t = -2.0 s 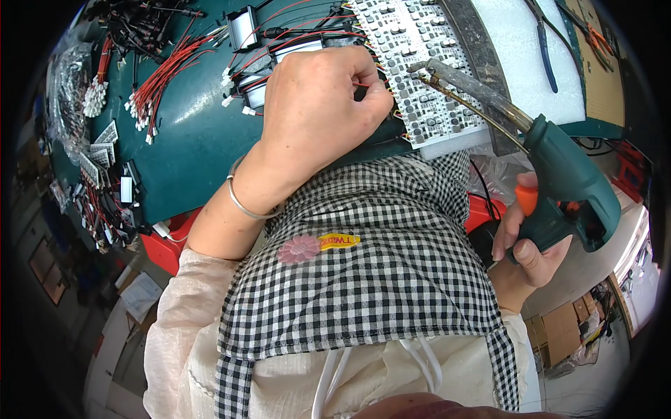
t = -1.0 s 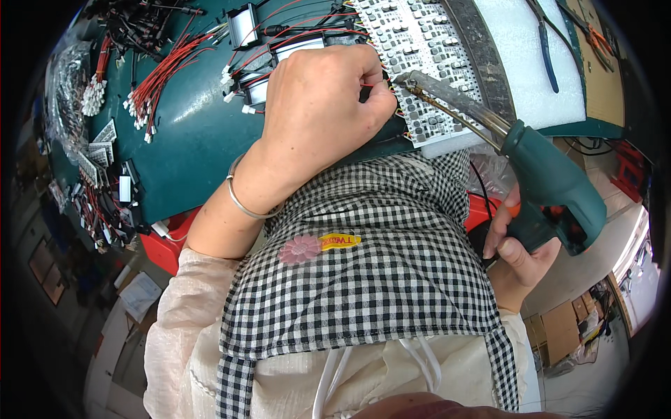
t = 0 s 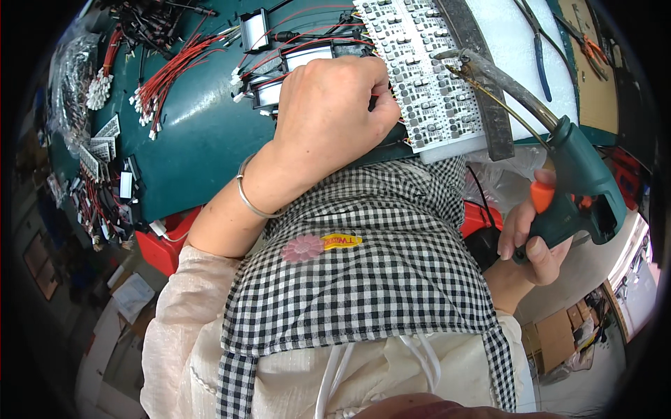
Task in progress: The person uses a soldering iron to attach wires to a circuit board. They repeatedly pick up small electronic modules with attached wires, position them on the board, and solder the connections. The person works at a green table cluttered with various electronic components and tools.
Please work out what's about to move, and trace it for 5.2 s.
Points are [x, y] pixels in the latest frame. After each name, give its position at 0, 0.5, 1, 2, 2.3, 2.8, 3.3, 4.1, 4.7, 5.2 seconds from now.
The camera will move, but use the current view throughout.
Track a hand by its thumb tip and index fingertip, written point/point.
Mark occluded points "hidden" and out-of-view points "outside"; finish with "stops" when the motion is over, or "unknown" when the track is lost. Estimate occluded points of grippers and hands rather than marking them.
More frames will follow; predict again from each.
green soldering gun: [575, 173] [587, 162] [593, 161] [604, 163] [612, 168] [609, 132] [598, 135] [628, 162] [624, 144] [623, 145]
small black module housing: hidden hidden hidden hidden outside [498, 128] [486, 156] [539, 160] [555, 161] [549, 160]
red and black wire with white connector: hidden hidden [152, 111] [183, 25] [233, 26] [366, 60] [491, 138] [492, 130] [491, 149] [492, 143]
left hand: [380, 91]/[374, 91] [280, 102]/[280, 93] [158, 110]/[152, 114] [168, 65]/[178, 53] outside [475, 136]/[472, 125] [466, 152]/[472, 141] [476, 126]/[480, 129] [503, 159]/[501, 153] [505, 148]/[504, 138]
right hand: [538, 235]/[543, 164] [550, 228]/[551, 151] [554, 222]/[554, 148] [565, 212]/[573, 149] [564, 220]/[577, 153] [524, 189]/[567, 109] [498, 189]/[546, 106] [578, 200]/[595, 121] [582, 191]/[589, 112] [580, 191]/[588, 112]

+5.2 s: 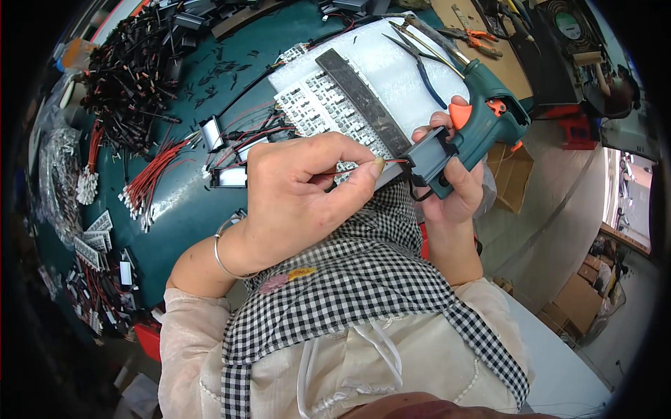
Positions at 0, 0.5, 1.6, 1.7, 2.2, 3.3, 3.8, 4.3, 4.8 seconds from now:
green soldering gun: [490, 103] [494, 105] [480, 163] [479, 175] [475, 193] [460, 189] [458, 188] [483, 176] [472, 187]
small black module housing: [428, 156] [411, 166] [233, 200] stops
red and black wire with white connector: [356, 169] [367, 172] [306, 168] [305, 169] [315, 179] [315, 172] hidden hidden hidden
left hand: [367, 167]/[364, 161] [388, 179]/[384, 137] [314, 168]/[306, 169] [313, 166]/[307, 166] [316, 174]/[314, 176] stops
right hand: [454, 163]/[456, 99] [432, 178]/[455, 100] [453, 228]/[446, 166] [462, 234]/[449, 180] [462, 246]/[454, 202] [442, 242]/[441, 206] [441, 248]/[440, 207] [468, 241]/[464, 185] [456, 248]/[456, 197]

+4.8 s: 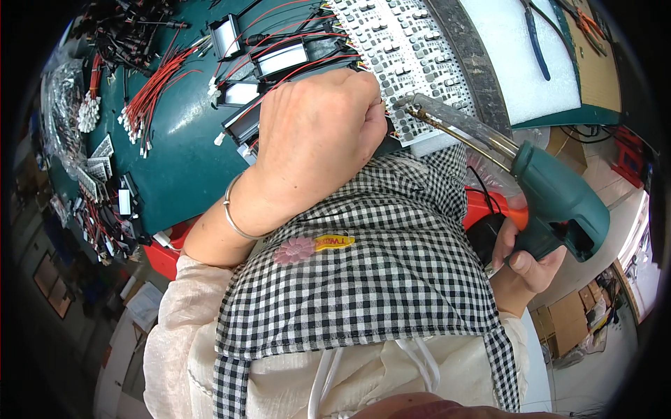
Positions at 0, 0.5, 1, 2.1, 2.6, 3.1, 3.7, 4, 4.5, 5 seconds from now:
green soldering gun: [554, 191] [544, 187] [537, 196] [590, 170] [600, 161] [598, 160] [574, 90] [603, 129] [598, 86] [645, 150]
small black module housing: hidden hidden hidden hidden hidden outside [468, 118] [499, 129] [498, 103] [559, 125]
red and black wire with white connector: hidden hidden hidden hidden hidden hidden hidden hidden [158, 126] [175, 165]
left hand: [367, 103]/[361, 108] [367, 108]/[362, 111] [370, 106]/[364, 111] [326, 128]/[324, 119] outside outside [446, 138]/[448, 140] [176, 109]/[169, 105] [163, 132]/[157, 140] [177, 172]/[170, 176]
right hand: [515, 259]/[528, 190] [500, 260]/[516, 199] [502, 254]/[519, 204] [549, 241]/[549, 163] [561, 230]/[562, 150] [540, 211]/[560, 140] [445, 146]/[509, 66] [494, 155]/[550, 85] [491, 128]/[553, 60] [552, 150]/[616, 108]

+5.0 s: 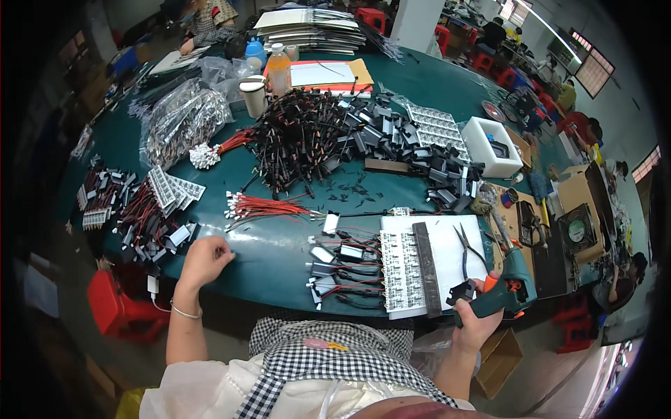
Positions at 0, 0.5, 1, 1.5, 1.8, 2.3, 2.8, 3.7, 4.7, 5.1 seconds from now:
green soldering gun: [512, 281] [496, 274] [496, 278] [501, 279] [508, 284] [501, 280] [507, 285] [499, 282] [479, 281] [482, 281]
small black module housing: [461, 292] [446, 293] [447, 297] [449, 299] [454, 304] [455, 298] [471, 304] [457, 306] [429, 307] [430, 307]
red and black wire with white connector: [235, 255] [272, 278] [274, 280] [323, 237] [417, 263] [436, 284] [333, 198] [284, 239] [394, 297] [393, 298]
left hand: [232, 260]/[225, 257] [276, 258]/[270, 252] [272, 284]/[270, 276] [320, 232]/[321, 233] [417, 262]/[412, 264] [434, 278]/[430, 279] [331, 195]/[331, 201] [281, 234]/[280, 229] [403, 301]/[403, 301] [403, 301]/[403, 301]
right hand: [457, 302]/[494, 275] [441, 302]/[478, 271] [442, 306]/[478, 275] [454, 308]/[481, 274] [466, 311]/[487, 278] [469, 304]/[483, 275] [475, 313]/[490, 284] [465, 313]/[485, 279] [441, 311]/[459, 279] [441, 313]/[461, 278]

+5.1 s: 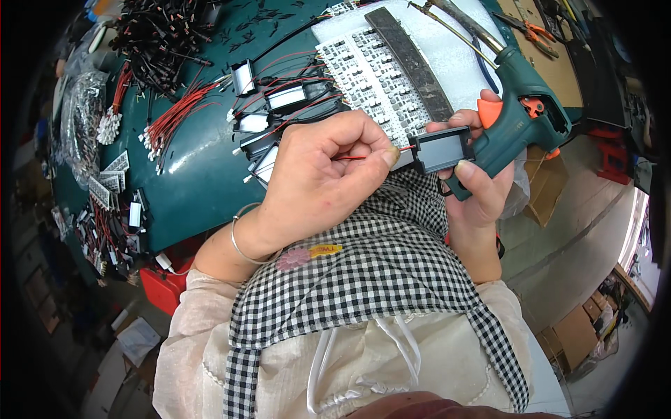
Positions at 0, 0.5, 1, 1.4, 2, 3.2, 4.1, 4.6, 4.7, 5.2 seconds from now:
green soldering gun: [524, 96] [516, 93] [496, 96] [522, 146] [513, 194] [496, 191] [523, 189] [519, 197] [518, 197] [507, 196]
small black module housing: [441, 150] [430, 158] [414, 159] hidden hidden hidden hidden hidden hidden hidden
red and black wire with white connector: [365, 157] [400, 151] [417, 158] [349, 139] [360, 141] [362, 143] hidden hidden hidden hidden
left hand: [386, 157]/[386, 156] [389, 151]/[391, 136] [404, 150]/[401, 148] [354, 140]/[349, 135] [355, 144]/[352, 142] [356, 145]/[355, 143] [358, 147]/[355, 143] [354, 155]/[352, 149] [353, 153]/[350, 148] [358, 150]/[356, 146]
right hand: [464, 164]/[483, 89] [448, 170]/[474, 90] [416, 172]/[453, 97] [478, 205]/[485, 141] [491, 252]/[491, 201] [469, 251]/[469, 213] [496, 250]/[498, 194] [492, 258]/[498, 200] [491, 258]/[497, 201] [481, 252]/[484, 209]

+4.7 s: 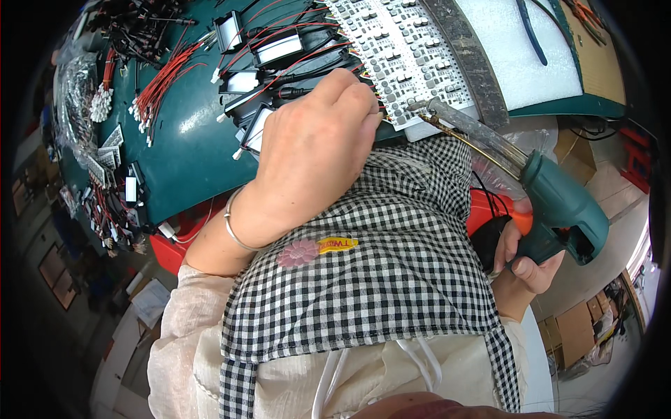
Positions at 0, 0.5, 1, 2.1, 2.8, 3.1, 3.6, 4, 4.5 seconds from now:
green soldering gun: [559, 197] [546, 194] [542, 193] [612, 137] outside [501, 1] [583, 24] outside outside
white circuit board panel: [399, 52] [399, 52] [399, 52] [399, 52] [399, 52] [399, 40] [449, 107] [442, 116] [62, 272]
dark flat metal bar: [470, 50] [470, 50] [470, 50] [470, 50] outside outside outside stops
left hand: [365, 117]/[362, 111] [372, 113]/[368, 109] [373, 113]/[370, 109] [373, 111]/[370, 107] [314, 39]/[304, 11] [351, 7]/outside [416, 98]/[363, 47] [409, 194]/[373, 105] unknown
right hand: [517, 265]/[532, 194] [508, 257]/[517, 200] [500, 251]/[517, 203] [508, 150]/[566, 98] [468, 50]/[515, 3] [486, 42]/[530, 6] [496, 101]/[536, 19] [502, 83]/outside [475, 34]/outside

